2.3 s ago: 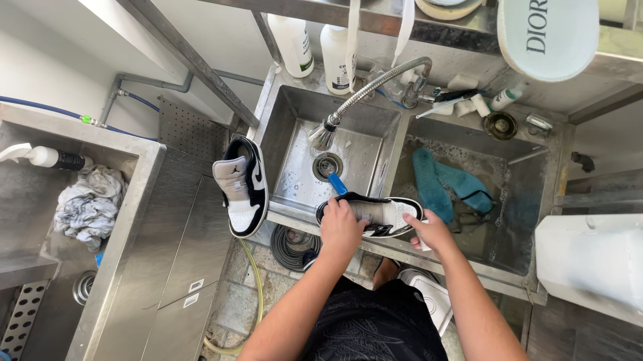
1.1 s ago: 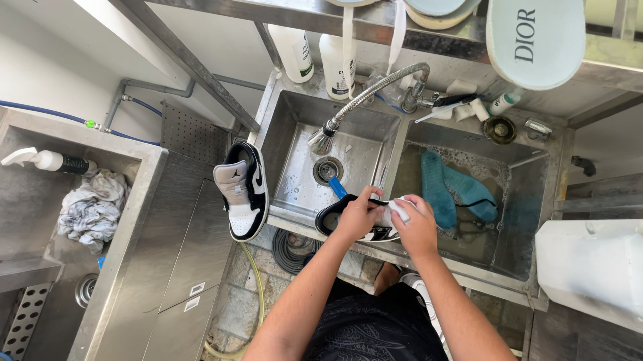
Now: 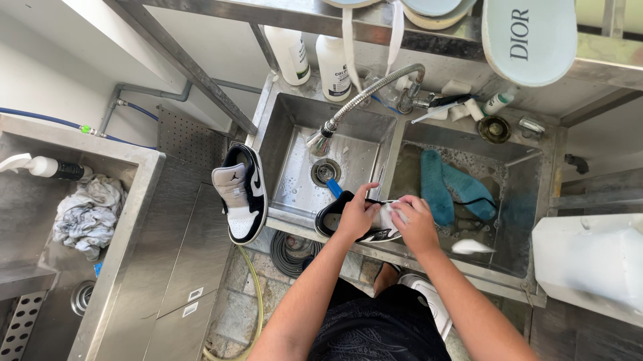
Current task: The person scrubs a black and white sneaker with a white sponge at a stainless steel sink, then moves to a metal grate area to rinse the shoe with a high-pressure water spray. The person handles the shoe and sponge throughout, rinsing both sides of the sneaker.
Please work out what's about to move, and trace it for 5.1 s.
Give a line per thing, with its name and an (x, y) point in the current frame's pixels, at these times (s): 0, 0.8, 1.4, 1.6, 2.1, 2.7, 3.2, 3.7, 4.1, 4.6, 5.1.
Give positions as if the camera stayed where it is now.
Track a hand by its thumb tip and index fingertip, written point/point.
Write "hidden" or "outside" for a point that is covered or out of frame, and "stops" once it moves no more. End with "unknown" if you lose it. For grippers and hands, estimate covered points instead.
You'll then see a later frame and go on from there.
black and white sneaker: (368, 220) (369, 220) (371, 224) (368, 224) (252, 298) outside (96, 346) (85, 339) (79, 346) (80, 354) (86, 352)
white sponge: (395, 212) (392, 214) (400, 217) (406, 215) (307, 259) (120, 333) (101, 320) (78, 326) (78, 329) (79, 332) (84, 324)
left hand: (378, 207)/(374, 185) (380, 207)/(375, 184) (387, 213)/(382, 184) (384, 220)/(378, 181) (271, 285)/(255, 245) (101, 360)/(80, 341) (95, 328)/(75, 311) (94, 325)/(79, 303) (88, 329)/(77, 306) (92, 337)/(77, 312) (97, 339)/(84, 312)
right hand: (394, 214)/(393, 206) (392, 223)/(393, 218) (397, 212)/(397, 207) (405, 216)/(408, 209) (300, 263)/(300, 247) (134, 345)/(112, 323) (114, 333)/(94, 321) (94, 337)/(70, 333) (91, 339)/(68, 335) (90, 342)/(68, 337) (93, 340)/(75, 330)

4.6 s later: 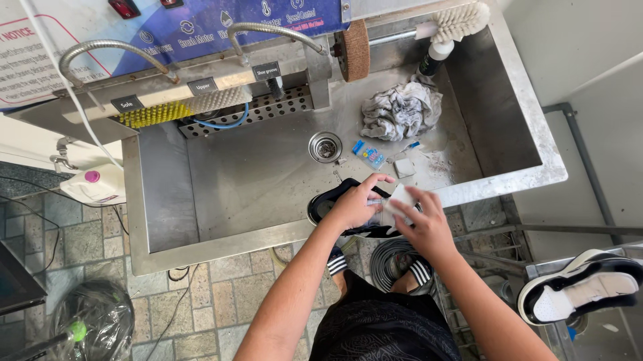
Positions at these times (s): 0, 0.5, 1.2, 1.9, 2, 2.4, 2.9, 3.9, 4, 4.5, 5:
black and white sneaker: (364, 210) (365, 211) (367, 213) (366, 210) (367, 210) (363, 213) (357, 209) (350, 206) stops
white sponge: (401, 202) (409, 198) (407, 204) (409, 206) (403, 208) (396, 216) (400, 212) (379, 196) (384, 195) (389, 197) (376, 199)
left hand: (385, 206)/(391, 177) (383, 210)/(392, 181) (386, 210)/(395, 180) (388, 203)/(393, 179) (388, 205)/(394, 184) (385, 204)/(393, 187) (377, 200)/(384, 182) (369, 185)/(372, 160) (369, 185)/(372, 161) (368, 186)/(360, 185) (368, 180)/(365, 187)
right hand: (398, 215)/(394, 199) (399, 215)/(400, 197) (400, 219)/(397, 202) (406, 224)/(400, 207) (399, 226)/(394, 208) (397, 236)/(387, 218) (397, 229)/(390, 214) (372, 205)/(377, 190) (374, 203)/(380, 190) (381, 203)/(384, 189) (371, 210)/(372, 192)

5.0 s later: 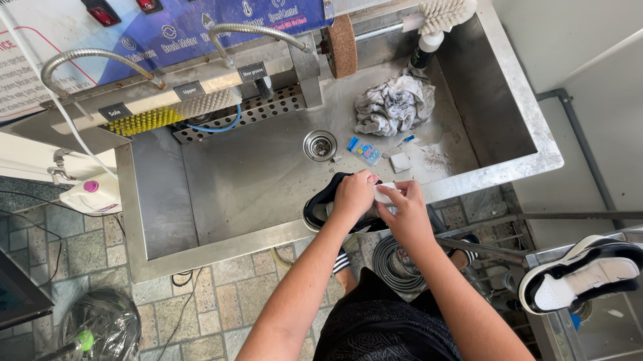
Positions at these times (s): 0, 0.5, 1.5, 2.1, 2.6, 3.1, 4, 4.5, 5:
white sponge: (386, 194) (386, 196) (400, 187) (402, 188) (403, 198) (407, 203) (396, 196) stops
left hand: (376, 175)/(373, 181) (377, 177)/(372, 185) (376, 175)/(375, 180) (375, 176)/(373, 179) (375, 190)/(373, 182) (380, 220)/(373, 195) (366, 219)/(374, 195) (366, 219)/(375, 195) (373, 234)/(369, 219)
right hand: (380, 205)/(381, 187) (379, 206)/(380, 193) (388, 188)/(402, 173) (393, 187)/(412, 169) (394, 209)/(399, 188) (406, 214)/(403, 193) (394, 209)/(392, 195) (393, 212)/(388, 199) (398, 207)/(395, 193)

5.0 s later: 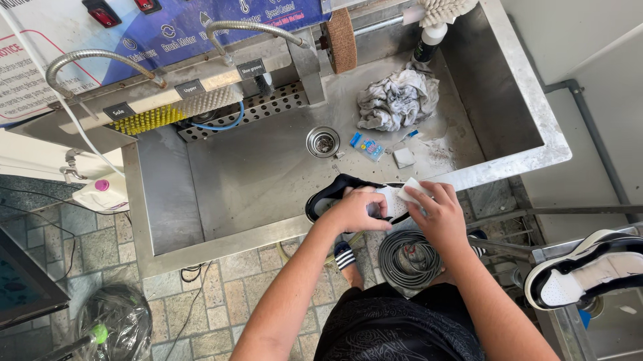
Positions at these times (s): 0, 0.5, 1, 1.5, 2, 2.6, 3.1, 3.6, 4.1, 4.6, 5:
white sponge: (411, 192) (415, 191) (401, 202) (402, 203) (395, 209) (394, 208) (419, 196) (414, 213) (407, 220) (421, 208) (420, 202)
left hand: (385, 230)/(381, 216) (374, 225)/(383, 222) (374, 222)/(381, 224) (379, 224)/(380, 226) (377, 225)/(380, 226) (379, 224)/(382, 226) (379, 223)/(384, 219) (390, 214)/(387, 212) (392, 213)/(389, 211) (394, 213)/(366, 192) (392, 220)/(388, 199)
right hand: (409, 203)/(406, 189) (410, 205)/(409, 188) (404, 219)/(394, 201) (412, 221)/(392, 205) (410, 224)/(390, 209) (409, 222)/(387, 209) (423, 212)/(411, 198) (412, 229)/(407, 213) (407, 236)/(402, 220) (413, 219)/(426, 196) (411, 210)/(425, 190)

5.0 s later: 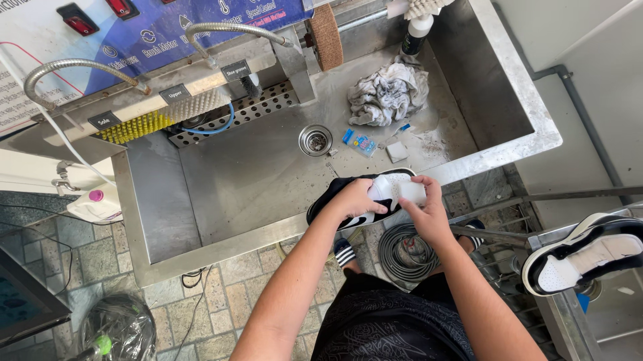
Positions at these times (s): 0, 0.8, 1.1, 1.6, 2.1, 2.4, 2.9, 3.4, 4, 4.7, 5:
white sponge: (411, 194) (405, 207) (408, 208) (409, 202) (406, 202) (402, 192) (403, 193) (403, 194) (403, 204) (406, 202) (406, 215)
left hand: (385, 213)/(380, 192) (383, 206)/(385, 190) (392, 215)/(379, 205) (386, 201)/(373, 178) (379, 203)/(394, 189) (376, 200)/(383, 183) (378, 202)/(387, 182) (379, 203)/(389, 182) (380, 208)/(389, 188) stops
right hand: (403, 202)/(416, 181) (399, 206)/(404, 193) (400, 209)/(404, 198) (404, 202)/(408, 190) (403, 201)/(403, 189) (397, 194)/(401, 182) (396, 191)/(402, 182) (396, 193)/(402, 183) (397, 198)/(402, 189) (400, 195)/(404, 191) (401, 209)/(402, 205)

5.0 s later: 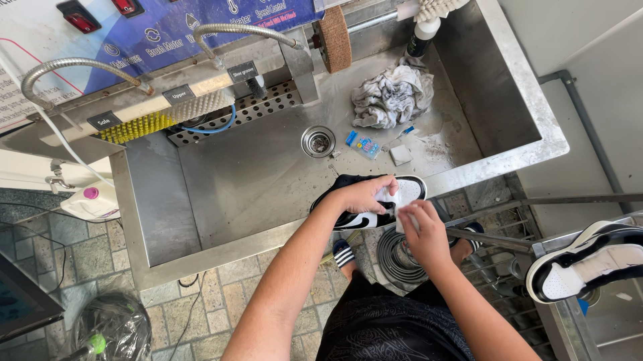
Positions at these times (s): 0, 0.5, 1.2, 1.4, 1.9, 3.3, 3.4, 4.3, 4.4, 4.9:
black and white sneaker: (369, 202) (367, 204) (358, 211) (354, 210) (355, 206) stops
white sponge: (406, 220) (401, 226) (409, 214) (404, 217) (396, 195) (389, 184) (389, 185) (416, 189) (415, 185) (398, 196)
left hand: (382, 215)/(390, 194) (381, 214)/(390, 195) (373, 230)/(393, 202) (375, 198)/(381, 177) (375, 205)/(385, 184) (380, 204)/(378, 191) (380, 204)/(377, 192) (375, 202)/(375, 196) stops
right hand: (401, 214)/(402, 210) (396, 219)/(400, 215) (400, 227)/(410, 208) (398, 231)/(403, 213) (391, 209)/(392, 195) (388, 196)/(386, 186) (388, 196)/(385, 187) (427, 183)/(425, 169) (417, 183)/(419, 166) (391, 193)/(394, 180)

